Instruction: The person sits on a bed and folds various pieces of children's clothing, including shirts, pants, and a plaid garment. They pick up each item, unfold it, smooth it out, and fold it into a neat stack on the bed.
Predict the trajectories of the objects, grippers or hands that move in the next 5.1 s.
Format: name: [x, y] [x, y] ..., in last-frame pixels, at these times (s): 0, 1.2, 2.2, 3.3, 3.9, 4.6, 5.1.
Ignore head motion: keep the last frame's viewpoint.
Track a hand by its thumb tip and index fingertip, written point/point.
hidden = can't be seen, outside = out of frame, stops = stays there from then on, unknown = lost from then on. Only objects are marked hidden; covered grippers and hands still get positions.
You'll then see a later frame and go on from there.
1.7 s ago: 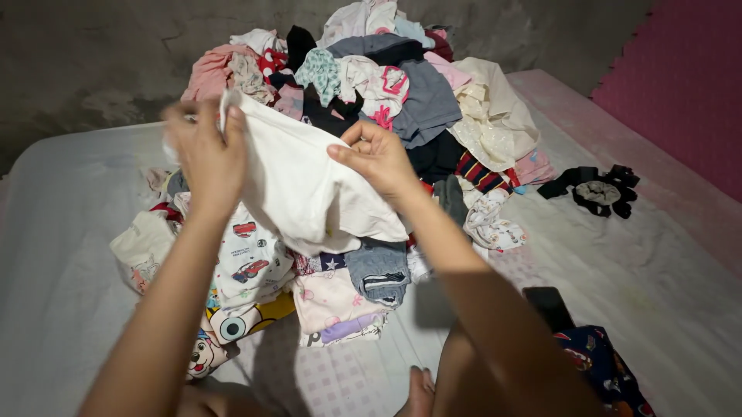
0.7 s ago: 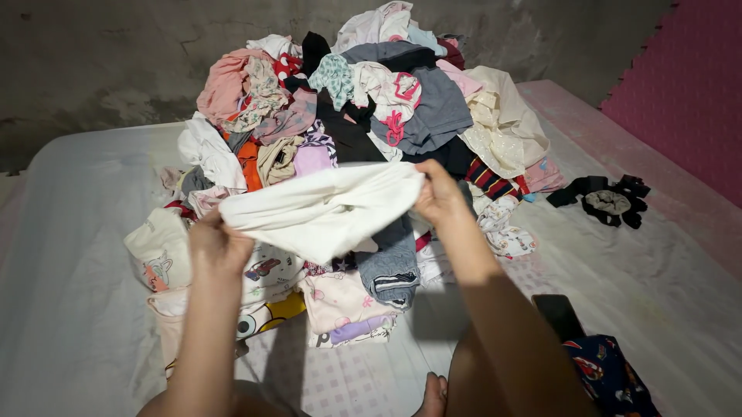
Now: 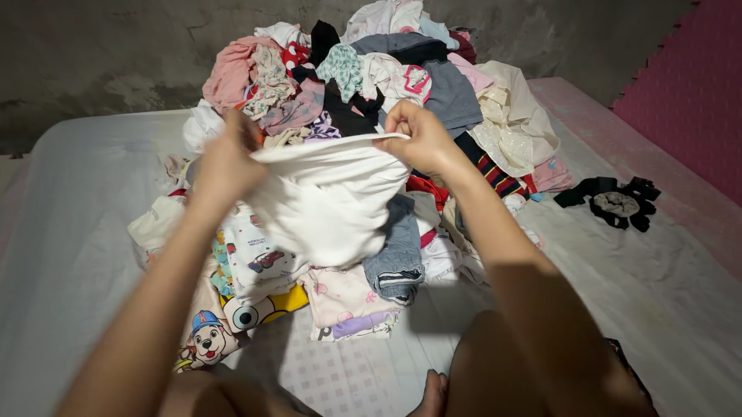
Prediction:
white printed child's shirt: [328, 197] [312, 214] [324, 197] [319, 249] [306, 231] [282, 173] [247, 169]
left hand: [264, 163]/[250, 130] [302, 136]/[294, 123] [204, 195]/[187, 177] [277, 294]/[252, 300] [199, 269]/[190, 267] [158, 200]/[138, 150] [104, 159]/[85, 123]
right hand: [384, 149]/[395, 137] [310, 162]/[312, 159] [472, 95]/[460, 98] [388, 269]/[418, 273] [402, 197]/[399, 195] [391, 157]/[385, 133] [373, 151]/[364, 122]

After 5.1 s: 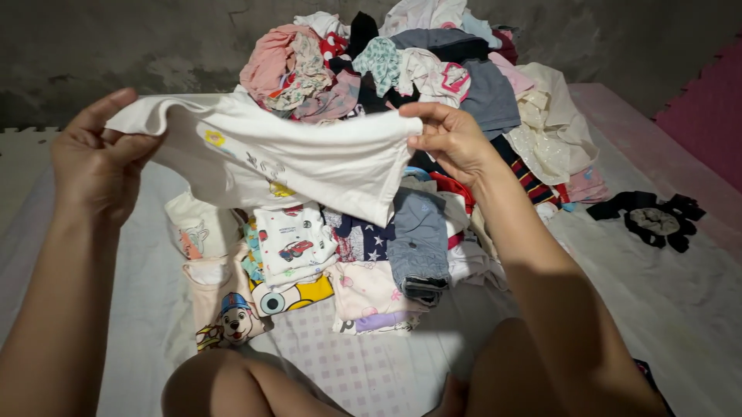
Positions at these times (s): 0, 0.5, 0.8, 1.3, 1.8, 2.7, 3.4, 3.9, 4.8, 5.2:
white printed child's shirt: [284, 153] [274, 189] [290, 205] [290, 204] [275, 196] [283, 169] [331, 66] [341, 206] stops
left hand: [149, 133]/[133, 96] [159, 124]/[154, 102] [169, 120]/[167, 99] [167, 116]/[168, 103] [158, 116]/[162, 106] [150, 69]/[140, 75] unknown
right hand: [411, 143]/[404, 112] [363, 185]/[360, 164] [341, 252]/[353, 256] [354, 221]/[335, 221] [341, 219]/[339, 196] [403, 150]/[390, 124] [500, 14]/outside [443, 217]/[439, 208] [424, 193]/[434, 189] [375, 192]/[378, 177]

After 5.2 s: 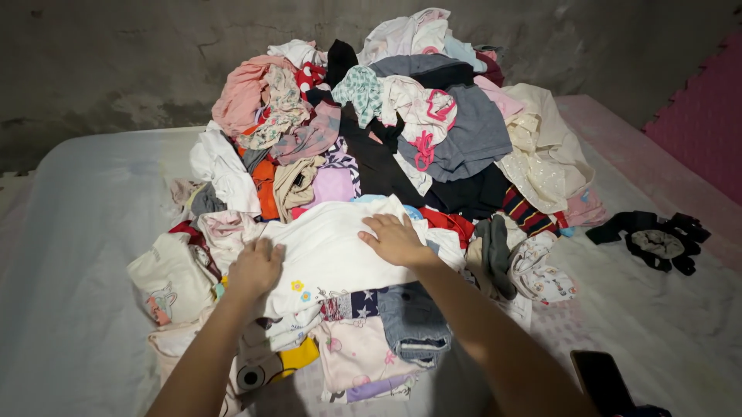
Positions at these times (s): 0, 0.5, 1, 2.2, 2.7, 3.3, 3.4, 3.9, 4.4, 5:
white printed child's shirt: [334, 253] [338, 253] [330, 249] [337, 267] [332, 269] [325, 264] [284, 273] [272, 295] [318, 182] [346, 267]
left hand: [278, 248]/[265, 240] [271, 239]/[261, 241] [259, 234]/[242, 210] [383, 294]/[361, 257] [369, 282]/[355, 257] [277, 266]/[317, 254] [265, 267]/[301, 251] [223, 291]/[258, 268] [234, 249]/[264, 241] [310, 236]/[313, 234]
right hand: [365, 234]/[368, 216] [386, 222]/[398, 204] [400, 214]/[398, 197] [410, 255]/[437, 237] [418, 263]/[425, 272] [367, 260]/[375, 254] [335, 272]/[336, 258] [318, 276]/[329, 276] [334, 229]/[329, 189] [328, 269]/[323, 231]

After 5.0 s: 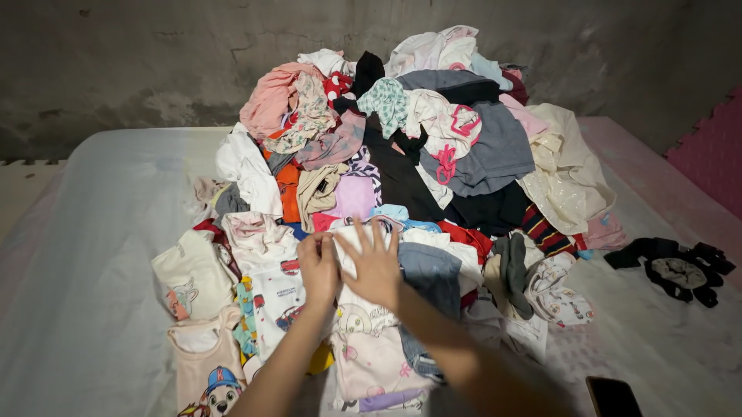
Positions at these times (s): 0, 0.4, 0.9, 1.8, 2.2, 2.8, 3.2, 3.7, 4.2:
white printed child's shirt: [362, 272] [364, 293] stops
red and black plaid garment: [334, 144] [334, 139] [344, 122] [464, 199] [433, 290] [436, 293] [400, 277] [390, 293] [397, 289]
left hand: [326, 239]/[329, 238] [320, 175]/[314, 164] [334, 93]/[345, 93] [389, 234]/[381, 214] [413, 260]/[388, 239] [438, 284]/[411, 256] [365, 234]/[364, 229] [344, 240]/[357, 251] [366, 242]/[366, 250]
right hand: [342, 273]/[340, 235] [332, 281]/[335, 245] [332, 279]/[335, 242] [461, 141]/[447, 135] [417, 208]/[408, 197] [414, 206]/[404, 206] [397, 268]/[393, 256] [383, 236]/[392, 234] [376, 261]/[390, 246]

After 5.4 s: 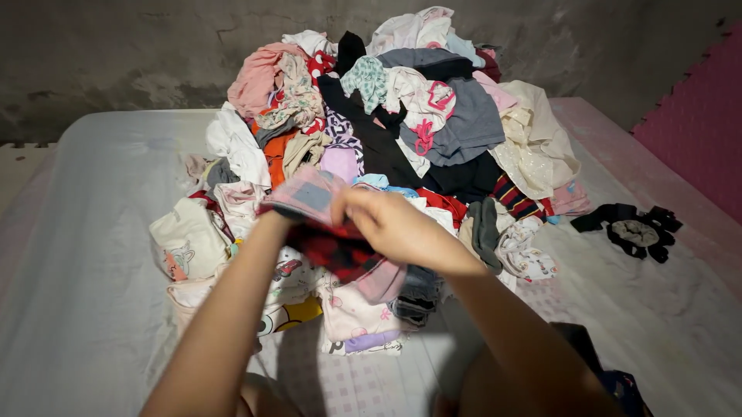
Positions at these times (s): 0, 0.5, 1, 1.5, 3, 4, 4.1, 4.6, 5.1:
red and black plaid garment: [336, 229] [321, 169] [350, 206] [343, 211] [334, 210] [349, 212] [342, 209] [365, 232] [361, 237]
left hand: [340, 178]/[337, 175] [349, 136]/[355, 127] [338, 148]/[341, 138] [298, 149]/[319, 148] [300, 191]/[306, 174] [289, 170]/[315, 164] [278, 172]/[308, 168] [294, 201]/[289, 200] [352, 199]/[359, 210]
right hand: [353, 216]/[340, 218] [350, 216]/[350, 214] [354, 182]/[342, 172] [361, 190]/[346, 182] [395, 171]/[382, 167] [403, 187]/[389, 184] [411, 183]/[396, 181] [402, 181]/[398, 187] [374, 224]/[369, 206]

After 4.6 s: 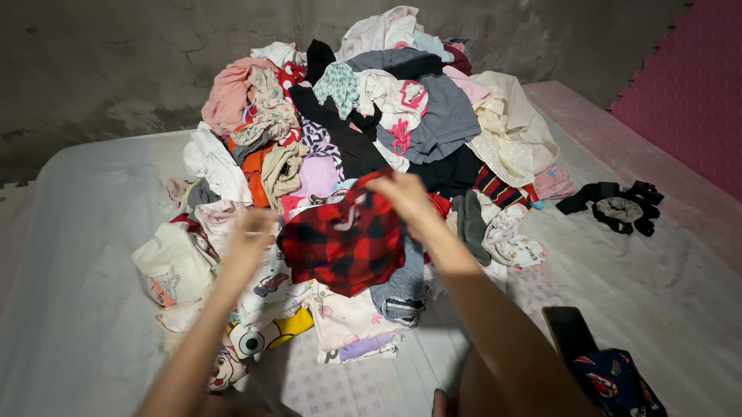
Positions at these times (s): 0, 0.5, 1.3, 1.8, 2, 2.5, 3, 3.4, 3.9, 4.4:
red and black plaid garment: [343, 240] [339, 246] [330, 249] [338, 245] [338, 238] [344, 271] [332, 241] [331, 220] [272, 186] [290, 189]
left hand: [269, 217]/[264, 217] [325, 208]/[334, 218] [333, 214]/[347, 202] [291, 210]/[295, 208] [292, 234]/[282, 231] [320, 258]/[305, 265] [342, 156]/[341, 139] [299, 200]/[297, 200] [94, 137]/[101, 125] [87, 136]/[111, 134]
right hand: [374, 185]/[371, 191] [350, 231]/[344, 214] [349, 207]/[323, 210] [351, 205]/[351, 207] [390, 158]/[395, 151] [381, 242]/[391, 231] [347, 146]/[335, 150] [370, 83]/[360, 91] [403, 116]/[411, 104] [418, 93]/[423, 86]

